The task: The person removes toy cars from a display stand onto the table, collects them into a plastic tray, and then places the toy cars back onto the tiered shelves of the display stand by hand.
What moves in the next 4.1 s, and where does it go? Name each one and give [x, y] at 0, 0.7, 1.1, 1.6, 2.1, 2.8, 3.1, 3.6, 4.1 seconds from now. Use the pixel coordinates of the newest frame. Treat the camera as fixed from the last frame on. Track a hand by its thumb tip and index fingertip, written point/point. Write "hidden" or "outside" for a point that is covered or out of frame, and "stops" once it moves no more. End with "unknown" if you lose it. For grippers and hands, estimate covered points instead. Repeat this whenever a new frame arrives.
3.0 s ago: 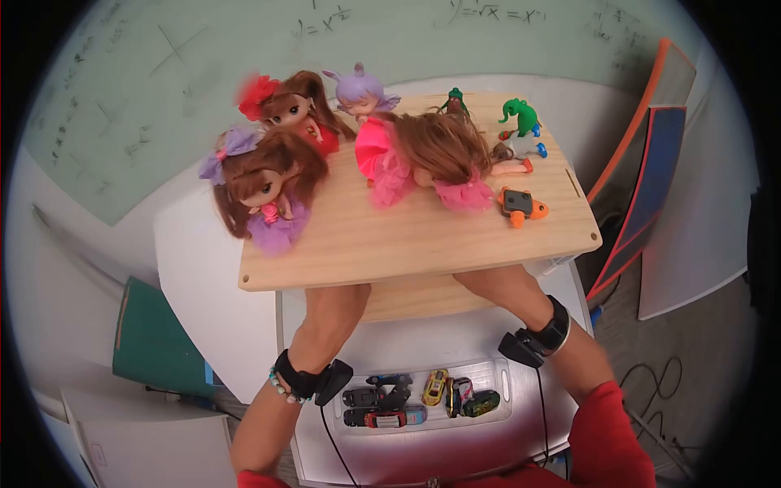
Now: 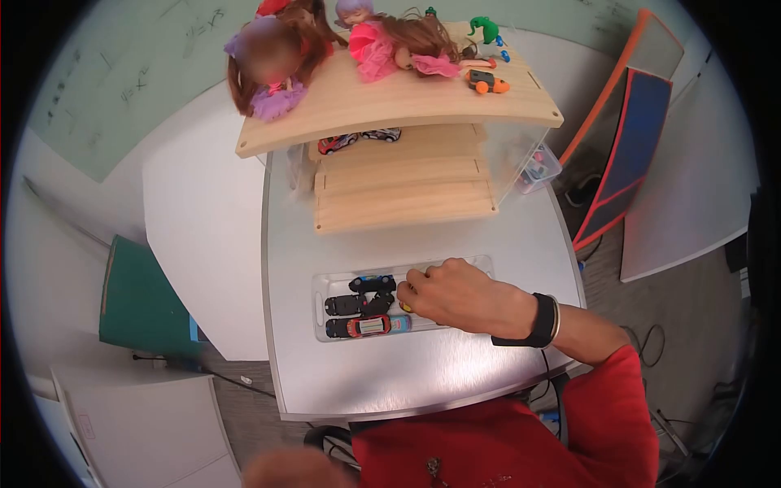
yellow toy car: [406, 305] [432, 282] [435, 287] [436, 276] [467, 150] hidden hidden hidden hidden
red toy car with striped roof: [370, 326] [370, 326] [378, 327] [378, 305] [408, 154] hidden hidden hidden hidden
left hand: outside [372, 334]/[378, 312] [365, 337]/[378, 314] [362, 330]/[381, 295] [405, 178]/[397, 138] [408, 147]/[409, 138] [409, 145]/[411, 136] [402, 156]/[407, 135] [374, 312]/[387, 286]
right hand: [430, 300]/[422, 289] [441, 299]/[431, 270] [438, 305]/[433, 274] [441, 298]/[433, 267] [471, 170]/[473, 137] [461, 149]/[458, 137] [463, 152]/[459, 141] [464, 161]/[459, 140] [455, 308]/[440, 286]

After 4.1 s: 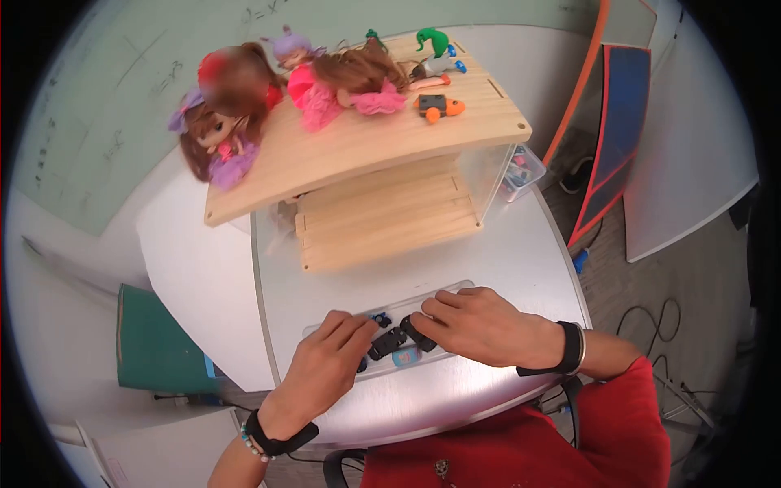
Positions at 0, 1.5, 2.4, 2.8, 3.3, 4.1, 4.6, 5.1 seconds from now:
blue toy race car: [379, 320] [360, 330] [330, 216] hidden hidden [323, 216] stops
gold toy car: [417, 332] [458, 271] [409, 200] hidden hidden [369, 203] stops
left hand: [365, 351]/[373, 326] [361, 348]/[357, 311] [328, 235]/[321, 200] [326, 227]/[329, 202] [321, 232]/[331, 207] [325, 310]/[330, 293] [333, 355]/[350, 333] [338, 347]/[344, 340]
right hand: [445, 338]/[427, 318] [446, 282]/[450, 274] [403, 215]/[400, 181] [392, 214]/[383, 197] [391, 211]/[376, 202] [426, 292]/[407, 272] [398, 346]/[378, 340] [395, 337]/[380, 330]

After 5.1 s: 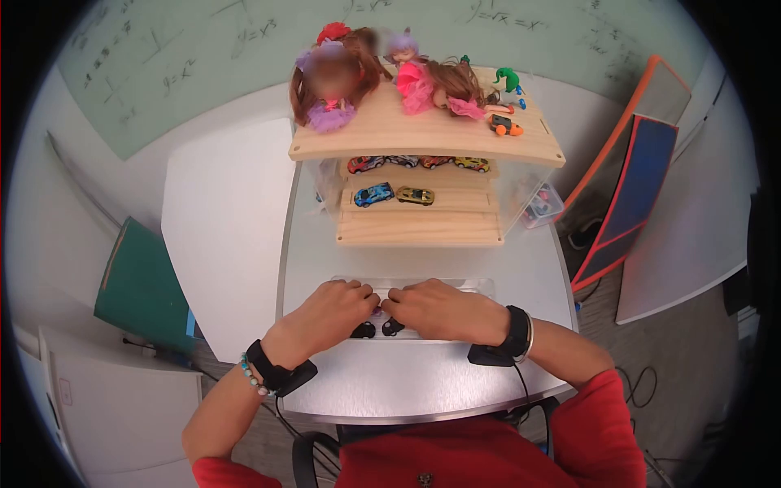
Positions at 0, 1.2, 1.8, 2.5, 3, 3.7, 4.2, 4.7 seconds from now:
pink and white toy car: hidden [376, 278] [448, 224] hidden hidden hidden hidden [446, 197]
green, black and red toy car: [393, 326] [408, 259] [498, 235] [508, 236] [485, 198] hidden hidden [482, 194]
left hand: [354, 314]/[362, 309] [386, 293]/[382, 255] [444, 235]/[452, 207] [457, 209]/[461, 188] [437, 209]/[454, 190] [437, 210]/[454, 192] [437, 211]/[455, 190] [380, 329]/[394, 313]
right hand: [409, 317]/[398, 307] [415, 271]/[396, 235] [494, 252]/[498, 220] [504, 251]/[512, 226] [487, 227]/[484, 196] [475, 212]/[474, 188] [473, 209]/[471, 188] [474, 326]/[465, 307]

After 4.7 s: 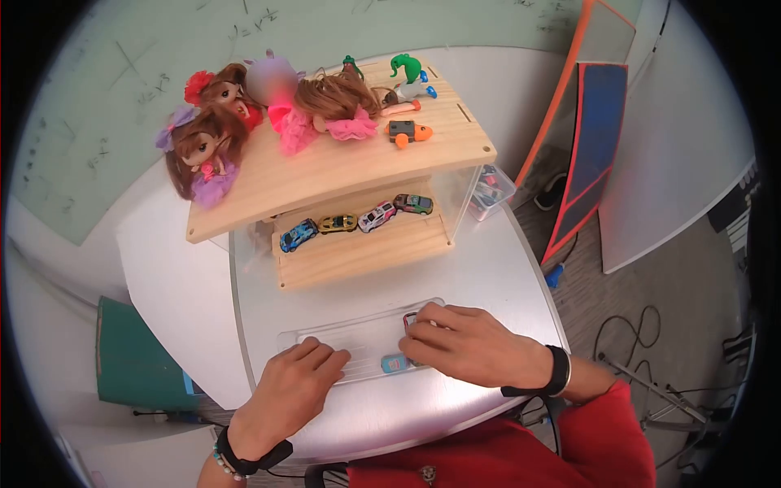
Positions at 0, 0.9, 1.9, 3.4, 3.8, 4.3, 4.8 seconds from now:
purple toy car: [329, 373] [342, 372] [373, 312] [311, 264] [307, 268] stops
white, red and yellow toy car: [411, 323] hidden [396, 316] [333, 258] [344, 258] stops
left hand: [335, 380]/[344, 362] [339, 386]/[345, 367] [374, 337]/[369, 295] [306, 281]/[310, 262] [291, 309]/[295, 285] [382, 379]/[390, 358] [392, 384]/[391, 359]
right hand: [430, 359]/[413, 345] [420, 348]/[406, 340] [398, 334]/[391, 307] [357, 267]/[345, 252] [384, 262]/[368, 247] [433, 361]/[423, 353] [430, 354]/[419, 344]

